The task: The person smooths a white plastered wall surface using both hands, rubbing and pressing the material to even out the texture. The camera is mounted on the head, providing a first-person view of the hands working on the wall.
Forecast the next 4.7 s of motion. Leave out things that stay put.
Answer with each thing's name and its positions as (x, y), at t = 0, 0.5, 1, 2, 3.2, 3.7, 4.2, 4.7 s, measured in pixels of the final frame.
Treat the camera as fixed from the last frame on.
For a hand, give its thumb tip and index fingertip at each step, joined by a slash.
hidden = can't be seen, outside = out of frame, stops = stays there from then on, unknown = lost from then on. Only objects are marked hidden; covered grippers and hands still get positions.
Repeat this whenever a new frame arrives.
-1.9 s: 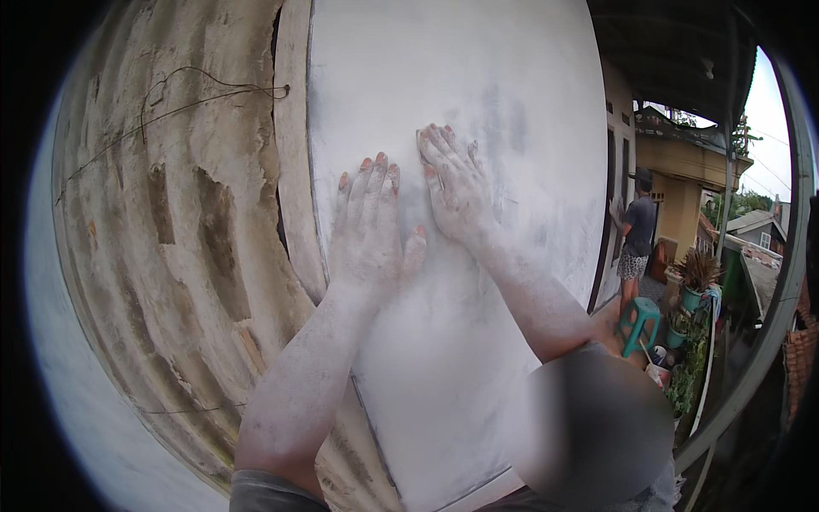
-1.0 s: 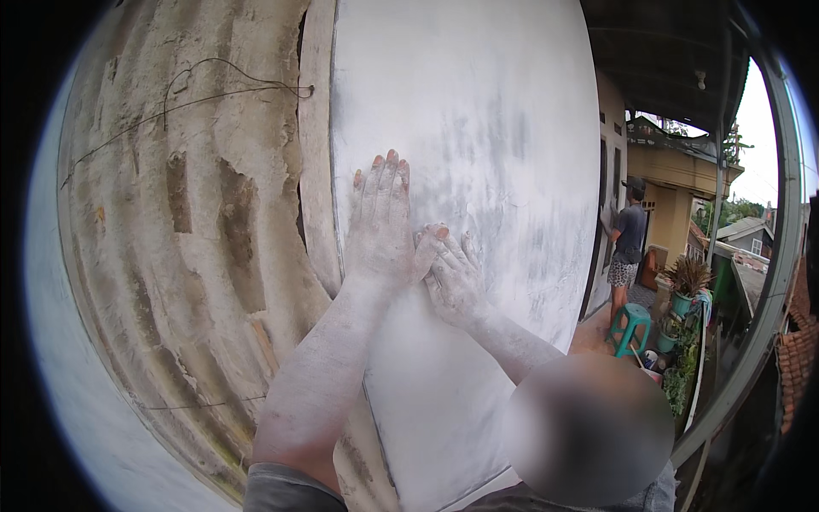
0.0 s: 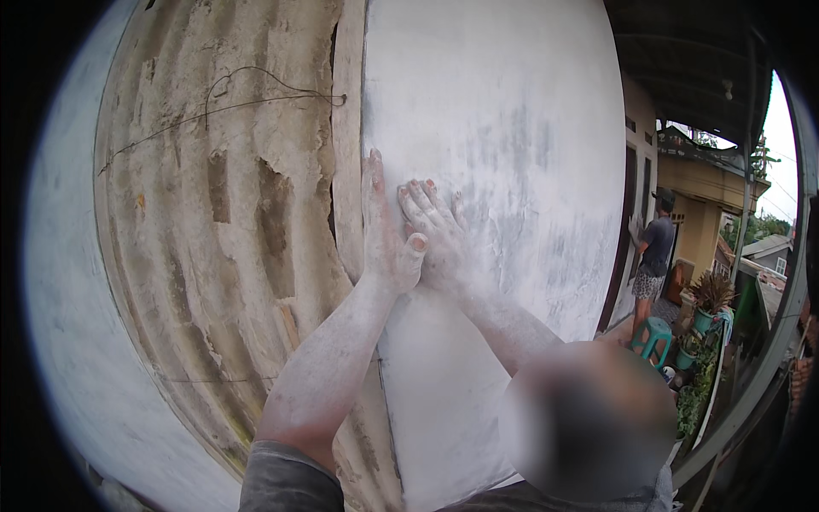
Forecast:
folded reddish-brown sandpaper: (407, 193) (386, 162) hidden hidden (460, 265) (452, 284) (459, 345) (464, 346)
left hand: (434, 241)/(372, 160) (370, 246)/(340, 178) (345, 235)/(327, 177) (344, 220)/(323, 178) (423, 251)/(389, 223) (463, 293)/(451, 285) (444, 350)/(437, 349) (448, 352)/(446, 345)
right hand: (409, 224)/(405, 191) (391, 197)/(384, 162) (366, 144)/(368, 106) (390, 78)/(387, 48) (484, 254)/(474, 251) (466, 291)/(459, 282) (477, 361)/(490, 296) (474, 378)/(483, 318)

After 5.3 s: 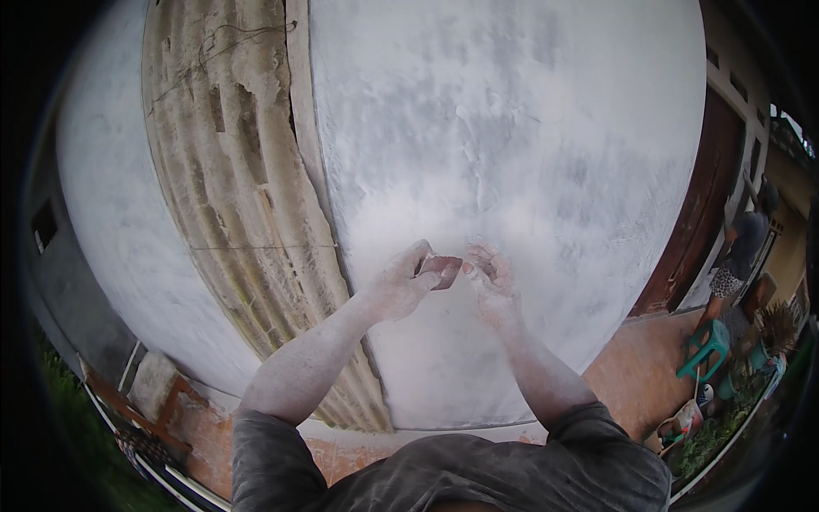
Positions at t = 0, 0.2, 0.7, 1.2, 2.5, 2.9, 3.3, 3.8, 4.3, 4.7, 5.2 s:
folded reddish-brown sandpaper: (440, 271) (381, 103) (386, 119) (350, 27) hidden outside outside outside outside outside outside
left hand: (423, 277)/(419, 269) (366, 129)/(368, 115) (385, 112)/(388, 66) (357, 37)/outside outside (389, 23)/outside (406, 10)/outside outside outside outside outside
right hand: (467, 265)/(474, 241) (499, 241)/(509, 220) (482, 247)/(487, 235) (472, 252)/(475, 246) (462, 258)/(462, 254) (458, 258)/(460, 255) (458, 258)/(459, 256) (455, 263)/(455, 260) (451, 264)/(451, 261) (449, 269)/(448, 266) (459, 277)/(459, 272)

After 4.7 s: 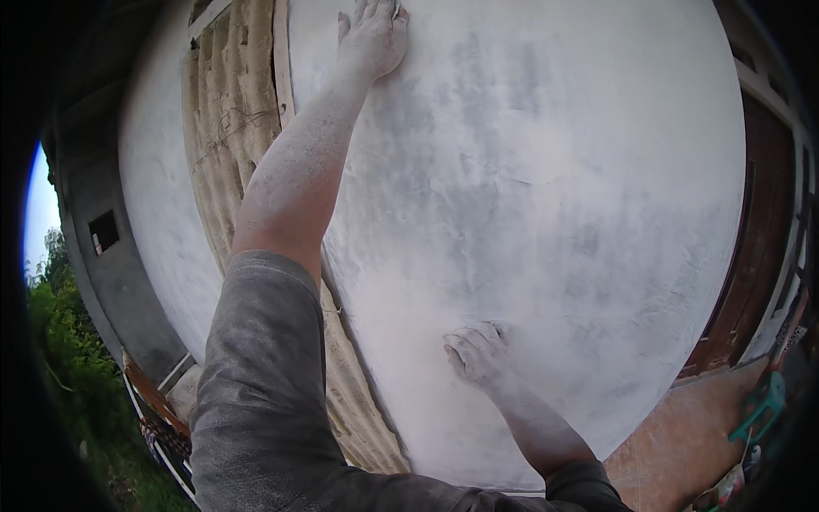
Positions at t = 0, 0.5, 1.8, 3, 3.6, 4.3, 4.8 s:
folded reddish-brown sandpaper: (395, 10) (426, 37) hidden (544, 131) (569, 170) (594, 217) (606, 177)
left hand: (405, 28)/outside (438, 52)/(422, 12) (497, 16)/outside (544, 129)/(549, 85) (573, 70)/(575, 32) (592, 221)/(616, 186) (596, 218)/(605, 173)
right hand: (452, 343)/(450, 341) (459, 353)/(457, 348) (542, 307)/(544, 305) (543, 312)/(545, 309) (546, 312)/(547, 309) (587, 305)/(591, 294) (623, 258)/(631, 229)

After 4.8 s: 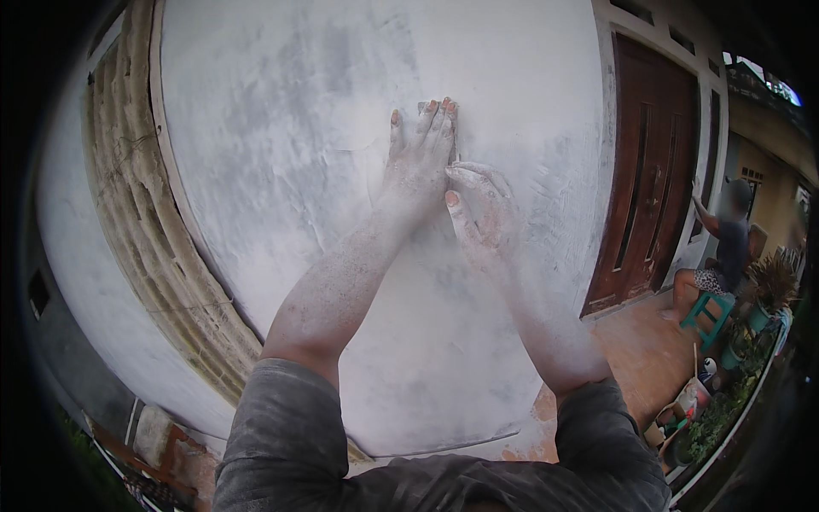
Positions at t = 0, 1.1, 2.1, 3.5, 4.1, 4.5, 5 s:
folded reddish-brown sandpaper: (444, 131) hidden hidden (468, 108) (480, 163) hidden hidden
left hand: (441, 169)/(442, 127) (306, 88)/(275, 46) (281, 77)/(247, 51) (288, 76)/(261, 40) unknown
right hand: (450, 197)/(456, 170) (339, 48)/outside (364, 30)/outside (423, 148)/(459, 92) (449, 201)/(471, 156) (469, 10)/outside outside

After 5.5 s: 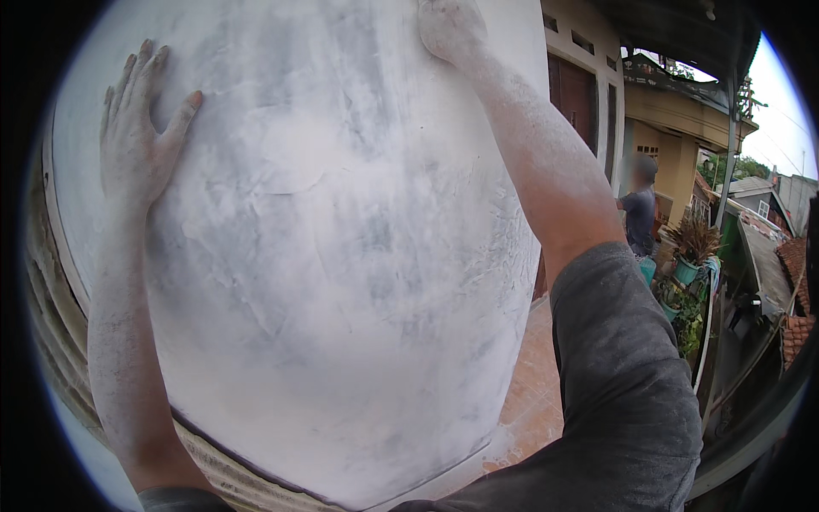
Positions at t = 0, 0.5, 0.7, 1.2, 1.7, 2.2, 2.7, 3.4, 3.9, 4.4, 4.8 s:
folded reddish-brown sandpaper: hidden hidden (409, 28) hidden hidden hidden (392, 12) hidden hidden (314, 168) (332, 285)
left hand: (185, 95)/(165, 47) (200, 108)/(176, 55) (202, 109)/(177, 56) (200, 110)/(177, 58) (201, 112)/(178, 56) (202, 113)/(180, 57) (206, 112)/(181, 58) (202, 112)/(179, 56) (203, 122)/(181, 72) (209, 175)/(183, 119) (204, 189)/(181, 132)
right hand: (421, 4)/outside (423, 28)/(409, 5) (408, 59)/(395, 27) outside outside outside (401, 31)/(377, 10) outside (366, 31)/outside (342, 216)/(306, 188) (342, 307)/(307, 286)

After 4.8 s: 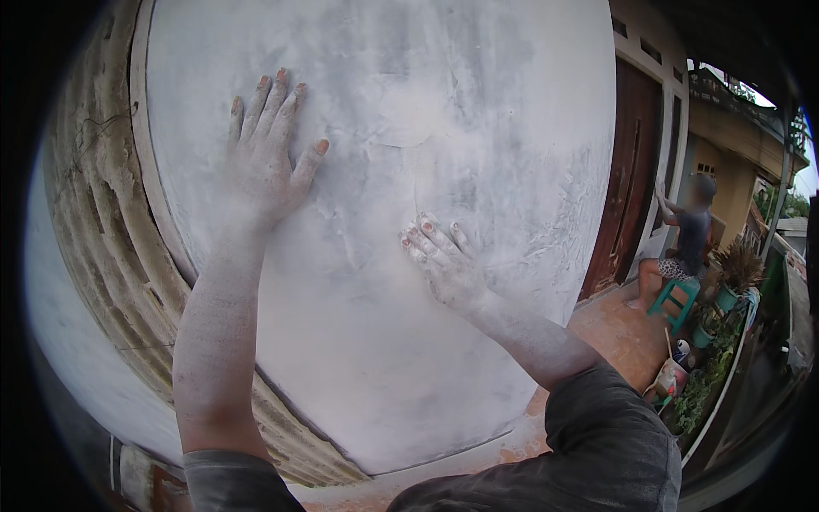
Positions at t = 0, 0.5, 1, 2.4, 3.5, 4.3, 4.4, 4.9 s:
folded reddish-brown sandpaper: (420, 234) hidden hidden hidden (498, 393) (470, 426) (451, 435) (447, 454)
left hand: (318, 135)/(300, 84) (313, 143)/(295, 88) (430, 100)/(421, 44) (381, 241)/(337, 191) (483, 409)/(475, 408) (465, 437)/(461, 439) (449, 442)/(445, 445) (431, 453)/(430, 451)
right hand: (424, 256)/(398, 232) (390, 101)/(366, 67) (545, 450)/(538, 438) (535, 446)/(530, 444) (502, 396)/(502, 394) (480, 439)/(501, 408) (476, 443)/(494, 416) (459, 461)/(449, 442)

